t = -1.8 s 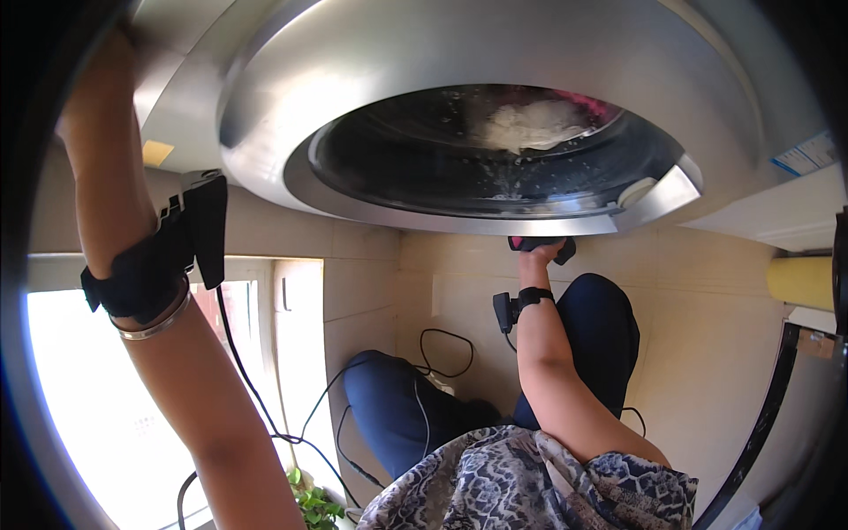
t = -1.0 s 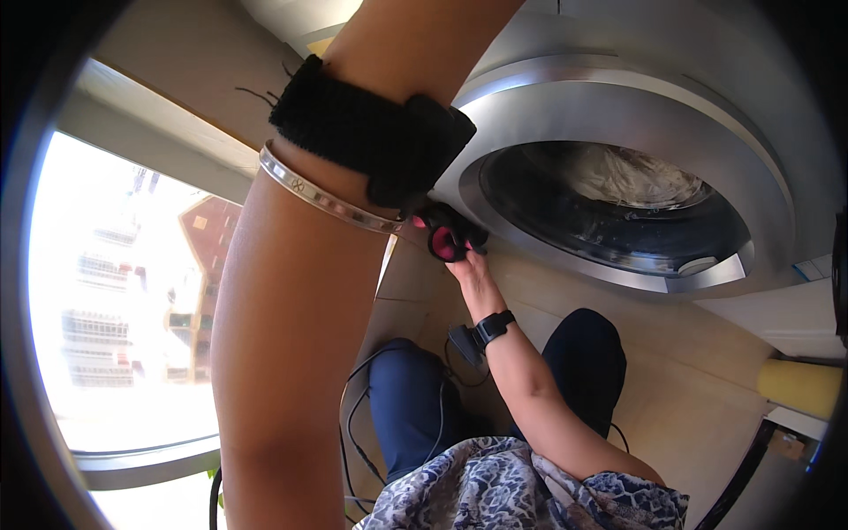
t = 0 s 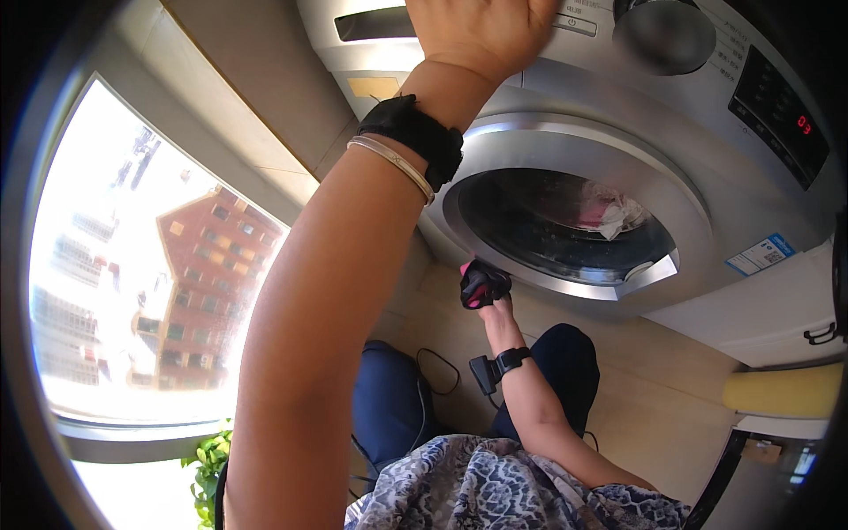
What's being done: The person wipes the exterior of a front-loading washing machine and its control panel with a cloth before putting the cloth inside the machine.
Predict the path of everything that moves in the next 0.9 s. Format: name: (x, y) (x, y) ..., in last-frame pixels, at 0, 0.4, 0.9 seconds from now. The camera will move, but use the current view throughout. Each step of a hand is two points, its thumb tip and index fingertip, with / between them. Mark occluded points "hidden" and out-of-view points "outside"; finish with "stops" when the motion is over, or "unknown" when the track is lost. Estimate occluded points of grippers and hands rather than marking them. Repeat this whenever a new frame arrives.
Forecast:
gray and pink cleaning cloth: (484, 284) (440, 264) (564, 297)
right hand: (467, 272)/(460, 268) (472, 245)/(458, 242) (593, 273)/(578, 263)

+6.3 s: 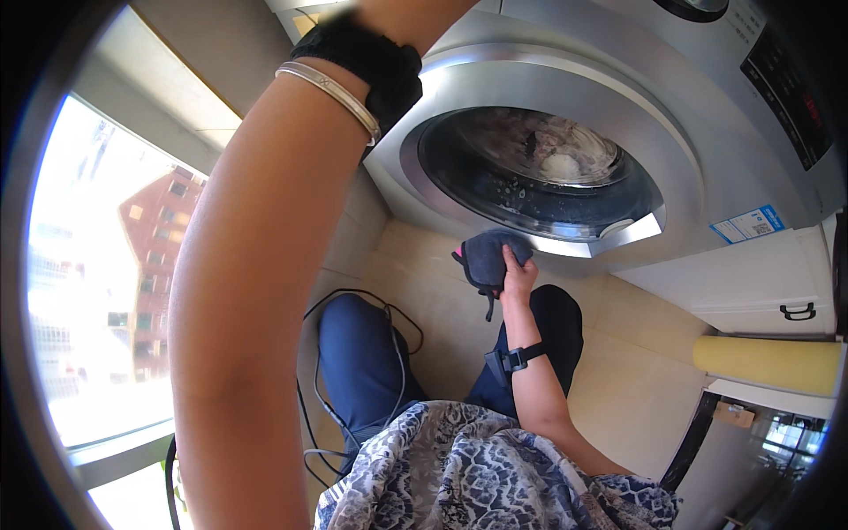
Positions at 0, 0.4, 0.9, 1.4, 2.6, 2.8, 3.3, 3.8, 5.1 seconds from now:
gray and pink cleaning cloth: (492, 260) (402, 225) (521, 266) (728, 298) (805, 322) (811, 306) (789, 264) (785, 258) (817, 297)
right hand: (504, 244)/(504, 242) (410, 215)/(412, 206) (525, 254)/(532, 250) (743, 309)/(749, 304) (814, 326)/(817, 322) (818, 305)/(822, 302) (782, 266)/(786, 269) (774, 260)/(785, 252) (809, 295)/(811, 291)

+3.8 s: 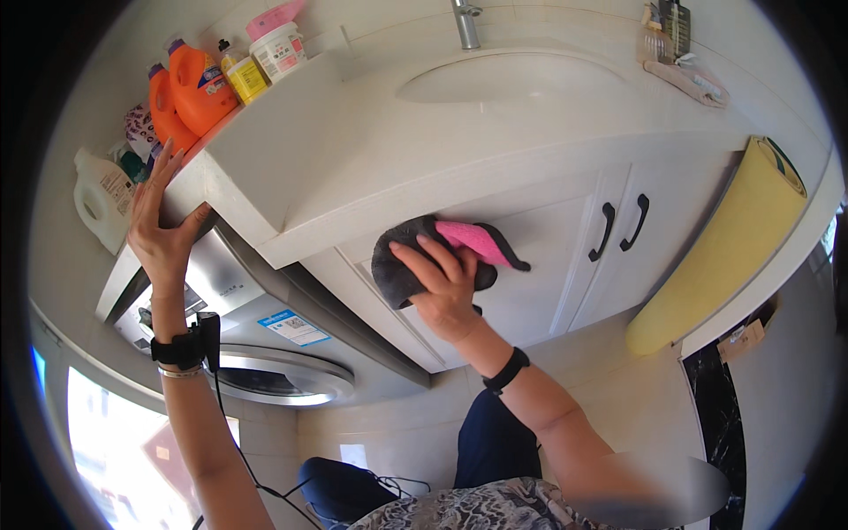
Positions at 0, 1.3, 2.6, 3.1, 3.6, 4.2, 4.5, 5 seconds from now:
gray and pink cleaning cloth: (437, 260) (588, 193) (493, 232) (373, 269) (379, 273) (404, 301) (367, 270) (372, 267)
left hand: (202, 205)/(181, 153) (195, 188)/(177, 151) (207, 187)/(180, 143) (213, 192)/(186, 150) (212, 185)/(184, 155) (211, 178)/(184, 153) (210, 183)/(185, 162) (206, 179)/(193, 175)
right hand: (419, 282)/(411, 265) (569, 213)/(565, 206) (471, 249)/(465, 226) (361, 286)/(356, 278) (368, 291)/(358, 279) (394, 313)/(385, 310) (355, 295)/(345, 288) (364, 290)/(350, 287)

